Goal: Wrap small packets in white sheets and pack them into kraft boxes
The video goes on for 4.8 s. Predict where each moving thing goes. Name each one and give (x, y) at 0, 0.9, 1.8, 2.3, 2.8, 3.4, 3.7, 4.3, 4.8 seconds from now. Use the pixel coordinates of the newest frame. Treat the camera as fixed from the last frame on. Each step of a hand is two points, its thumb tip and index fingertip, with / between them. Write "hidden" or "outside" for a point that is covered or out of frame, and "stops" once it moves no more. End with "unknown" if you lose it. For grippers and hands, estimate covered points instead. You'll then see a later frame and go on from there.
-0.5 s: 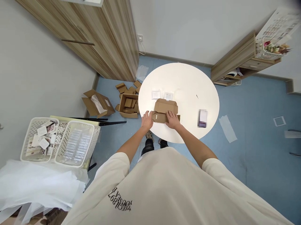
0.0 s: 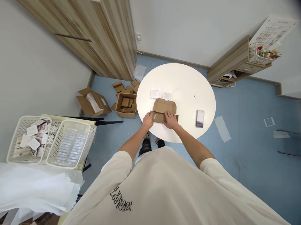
left hand: (152, 120)/(154, 115) (157, 117)/(155, 114) (157, 117)/(156, 114) (158, 122)/(163, 113) stops
right hand: (164, 123)/(166, 112) (164, 124)/(165, 112) (164, 124)/(165, 112) (168, 121)/(169, 112) (174, 123)/(178, 114) (170, 120)/(172, 114) (171, 119)/(172, 118) (171, 119)/(171, 121) (175, 103)/(175, 103)

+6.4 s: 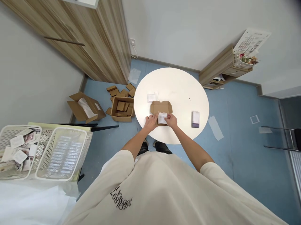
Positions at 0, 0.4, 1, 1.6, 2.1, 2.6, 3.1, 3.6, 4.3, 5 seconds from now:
white wrapped packet: (151, 97) (151, 97) (151, 97) (151, 98) (155, 105) (160, 113) (164, 120) stops
left hand: (158, 125)/(160, 112) (158, 126)/(159, 112) (156, 125)/(158, 115) (154, 126)/(156, 116) (154, 126)/(157, 116) (155, 125)/(157, 116) (156, 125)/(157, 116) (155, 125)/(157, 117) (152, 108)/(151, 108) (150, 106)/(154, 111)
right hand: (166, 119)/(166, 117) (162, 120)/(161, 119) (162, 100)/(162, 101) (153, 99)/(155, 99) unknown

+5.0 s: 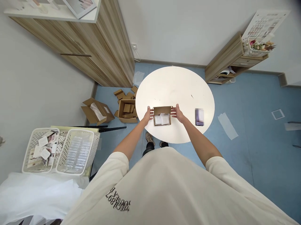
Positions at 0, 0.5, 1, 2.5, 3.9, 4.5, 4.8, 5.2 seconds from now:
left hand: (148, 106)/(154, 110) (156, 111)/(155, 113) (155, 122)/(154, 120) (156, 118)/(155, 112) (157, 118)/(156, 117) (158, 122)/(156, 112) (156, 118)/(156, 113) (153, 123)/(155, 120)
right hand: (177, 104)/(170, 109) (170, 113)/(169, 112) (169, 122)/(169, 118) (169, 120)/(168, 116) (171, 119)/(171, 117) (167, 122)/(170, 112) (168, 118)/(169, 112) (169, 122)/(167, 119)

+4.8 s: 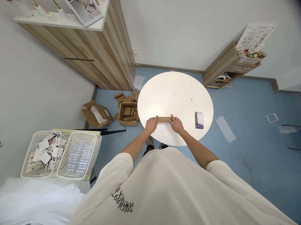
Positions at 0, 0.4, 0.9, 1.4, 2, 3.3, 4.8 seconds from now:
small kraft mailer box: (164, 119) (162, 120) (161, 121) (165, 122) (143, 127) hidden hidden
left hand: (158, 121)/(158, 116) (155, 126)/(157, 123) (158, 129)/(155, 123) (163, 131)/(160, 126) (144, 137)/(141, 132) (118, 138)/(116, 133) (76, 158)/(75, 150)
right hand: (170, 121)/(171, 116) (170, 125)/(169, 122) (168, 126)/(169, 122) (172, 127)/(172, 122) (154, 129)/(151, 124) (123, 128)/(121, 127) (81, 145)/(81, 139)

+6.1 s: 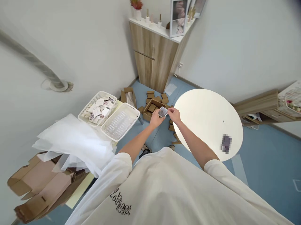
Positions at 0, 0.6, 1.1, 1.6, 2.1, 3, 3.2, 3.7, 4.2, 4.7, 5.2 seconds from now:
clear plastic case: (163, 112) (194, 129) (196, 129) (194, 130) (194, 130) (195, 128) (195, 129) (195, 129) (196, 128) (196, 127) hidden
left hand: (164, 118)/(161, 111) (191, 133)/(190, 128) (195, 133)/(195, 127) (192, 134)/(193, 127) (192, 133)/(193, 126) (196, 131)/(194, 125) (196, 131)/(194, 124) (194, 132)/(194, 125) (191, 133)/(192, 125) (192, 133)/(192, 127) (181, 125)/(181, 120)
right hand: (169, 112)/(167, 111) (200, 130)/(198, 129) (201, 133)/(199, 127) (196, 135)/(197, 129) (196, 135)/(195, 129) (199, 132)/(196, 128) (199, 132)/(196, 128) (200, 131)/(196, 129) (203, 126)/(201, 125) (202, 132)/(199, 130) (193, 121)/(189, 120)

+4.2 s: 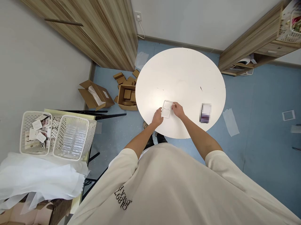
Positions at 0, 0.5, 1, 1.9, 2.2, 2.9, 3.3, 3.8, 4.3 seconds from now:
small patterned nail card: hidden hidden hidden hidden hidden (29, 138) (61, 113) (134, 108) (168, 113)
left hand: (163, 118)/(162, 108) (163, 119)/(162, 110) (143, 117)/(142, 110) (45, 140)/(45, 135) (39, 143)/(38, 141) (30, 136)/(26, 135) (58, 115)/(62, 113) (130, 108)/(131, 107) (160, 115)/(160, 112)
right hand: (173, 105)/(172, 104) (173, 113)/(172, 110) (155, 108)/(152, 107) (61, 129)/(60, 130) (48, 136)/(47, 137) (40, 133)/(38, 130) (65, 119)/(61, 104) (135, 112)/(136, 101) (169, 118)/(169, 111)

